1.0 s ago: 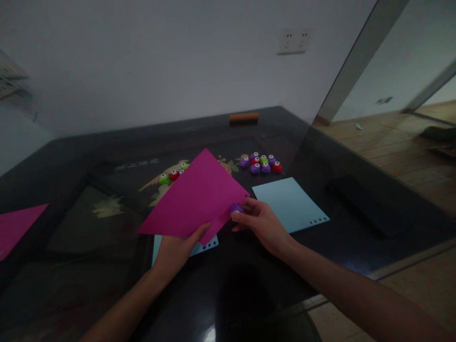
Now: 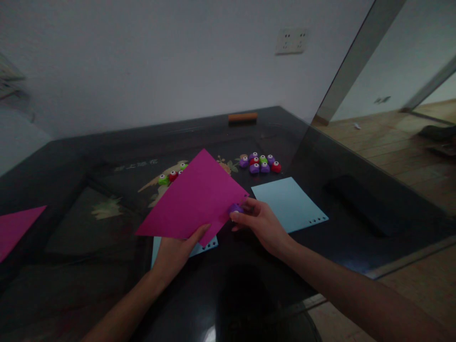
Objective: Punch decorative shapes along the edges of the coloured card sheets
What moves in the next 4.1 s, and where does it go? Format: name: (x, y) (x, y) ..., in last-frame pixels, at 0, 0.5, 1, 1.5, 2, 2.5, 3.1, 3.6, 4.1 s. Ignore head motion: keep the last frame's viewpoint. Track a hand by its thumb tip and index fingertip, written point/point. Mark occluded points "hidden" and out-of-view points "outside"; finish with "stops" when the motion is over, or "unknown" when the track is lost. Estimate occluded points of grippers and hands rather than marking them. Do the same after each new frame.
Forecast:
magenta card sheet: (197, 198) (197, 198) (196, 198) (196, 198) (196, 199) (196, 196) (185, 190) stops
purple craft punch: (235, 210) (235, 209) (235, 209) (236, 210) (237, 210) (236, 208) (236, 207) (244, 200) (247, 215)
left hand: (202, 231)/(203, 226) (204, 228)/(203, 223) (202, 232)/(201, 225) (202, 230)/(204, 226) (207, 223)/(201, 212) (204, 220)/(201, 210) (197, 215)/(194, 207) (195, 213)/(191, 204) (194, 213)/(190, 206)
right hand: (230, 216)/(228, 205) (230, 216)/(229, 206) (229, 215)/(230, 207) (230, 214)/(231, 206) (231, 213)/(232, 205) (230, 213)/(231, 201) (236, 204)/(228, 199) (248, 189)/(231, 198) (242, 207)/(232, 213)

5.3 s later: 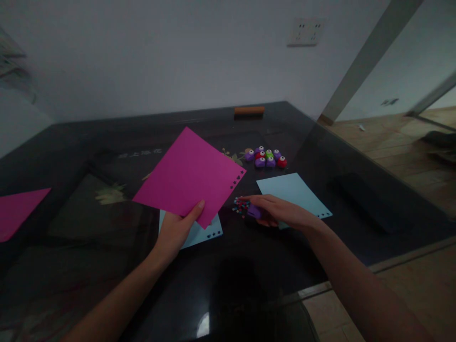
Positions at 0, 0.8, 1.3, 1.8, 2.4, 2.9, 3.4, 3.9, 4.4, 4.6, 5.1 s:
magenta card sheet: (190, 175) (190, 175) (192, 175) (192, 176) (191, 175) (192, 176) (196, 178) (213, 188) (229, 196) (228, 194) (235, 192)
purple craft punch: (254, 211) (258, 188) (249, 188) (255, 185) (257, 178) (256, 161) stops
left hand: (202, 200)/(197, 193) (200, 200)/(194, 191) (201, 200)/(199, 193) (200, 200)/(197, 192) (201, 199)/(200, 195) (202, 200)/(201, 198) (201, 200)/(201, 197) (213, 211)/(213, 208) (213, 206)/(216, 206) (210, 204)/(212, 202) (211, 203)/(212, 199)
right hand: (249, 199)/(238, 202) (250, 193)/(247, 182) (243, 186)/(239, 184) (247, 185)/(248, 184) (254, 185)/(256, 169) (256, 167)/(256, 159) (255, 164)/(255, 159) (254, 168)/(248, 173) (253, 188)/(254, 185) (254, 188)/(255, 185) (260, 185)/(262, 183)

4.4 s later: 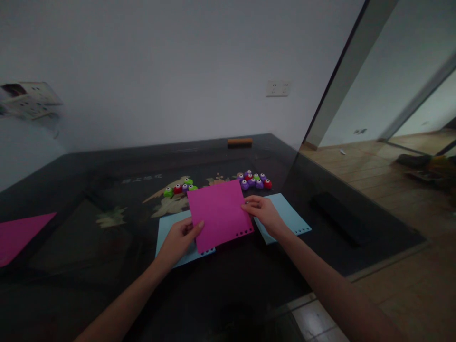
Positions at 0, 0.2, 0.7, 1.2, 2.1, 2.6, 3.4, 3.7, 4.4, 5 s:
magenta card sheet: (220, 214) (220, 212) (225, 210) (273, 198) (278, 213) stops
left hand: (206, 222)/(210, 223) (204, 221)/(206, 219) (205, 219)/(206, 217) (256, 206)/(257, 206) (269, 229)/(272, 219) (268, 230)/(270, 219) (268, 228)/(272, 218) (267, 228)/(271, 217) (217, 207)/(223, 205) (170, 214)/(176, 211)
right hand: (240, 207)/(242, 203) (241, 206)/(243, 203) (246, 204)/(248, 202) (288, 194)/(287, 189) (291, 206)/(290, 202) (292, 199)/(292, 198) (290, 201)/(289, 198) (290, 200)/(288, 198) stops

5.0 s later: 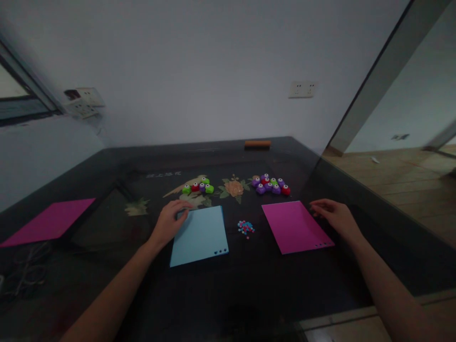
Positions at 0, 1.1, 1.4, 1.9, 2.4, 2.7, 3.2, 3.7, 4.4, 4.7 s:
pale blue card sheet: (199, 235) (199, 235) (199, 235) (199, 235) (199, 232) (199, 230) (196, 224) (197, 216) (202, 197) (213, 190)
left hand: (188, 210)/(193, 208) (195, 224)/(194, 209) (195, 227)/(194, 209) (194, 227)/(194, 209) (188, 212)/(189, 205) (185, 208)/(185, 205) (181, 203)/(179, 201) (182, 203)/(179, 195) (188, 207)/(189, 209) (182, 201)/(190, 213)
right hand: (312, 206)/(311, 205) (212, 218)/(211, 202) (211, 227)/(210, 205) (212, 226)/(209, 207) (212, 225)/(209, 205) (212, 212)/(211, 203) (211, 219)/(213, 219) (213, 217)/(218, 218) (217, 207)/(217, 205) (225, 203)/(228, 202)

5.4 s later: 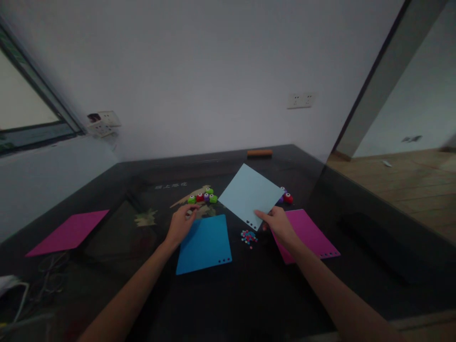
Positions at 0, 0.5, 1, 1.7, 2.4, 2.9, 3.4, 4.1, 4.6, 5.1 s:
pale blue card sheet: (251, 196) (251, 193) (249, 193) (252, 192) (255, 190) (254, 191) (253, 191) (244, 196) stops
purple craft punch: (207, 198) (207, 198) (206, 196) (209, 195) (230, 227) (236, 224) (235, 224) (236, 226) stops
left hand: (196, 210)/(200, 208) (206, 200)/(208, 194) (207, 200)/(208, 196) (212, 196)/(211, 189) (239, 227)/(238, 220) (236, 226)/(236, 219) (237, 226)/(236, 218) (238, 227)/(236, 224) (241, 229)/(239, 227) (241, 228)/(239, 229)
right hand: (254, 211)/(257, 213) (256, 210)/(258, 213) (256, 210)/(259, 214) (257, 209)/(258, 211) (255, 208)/(255, 209) (252, 214)/(253, 213) (251, 216)/(252, 216) (247, 220)/(250, 220) (246, 221)/(249, 224) (247, 221)/(250, 227)

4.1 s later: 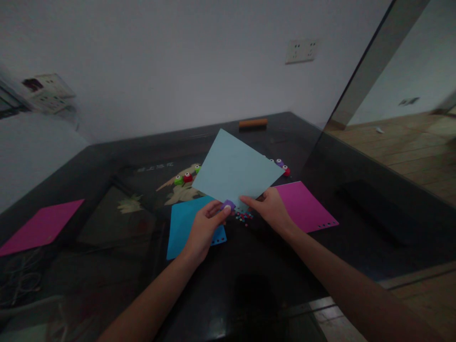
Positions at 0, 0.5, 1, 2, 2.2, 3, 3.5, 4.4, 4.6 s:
right hand: (241, 198)/(244, 198) (239, 199)/(243, 202) (240, 199)/(245, 205) stops

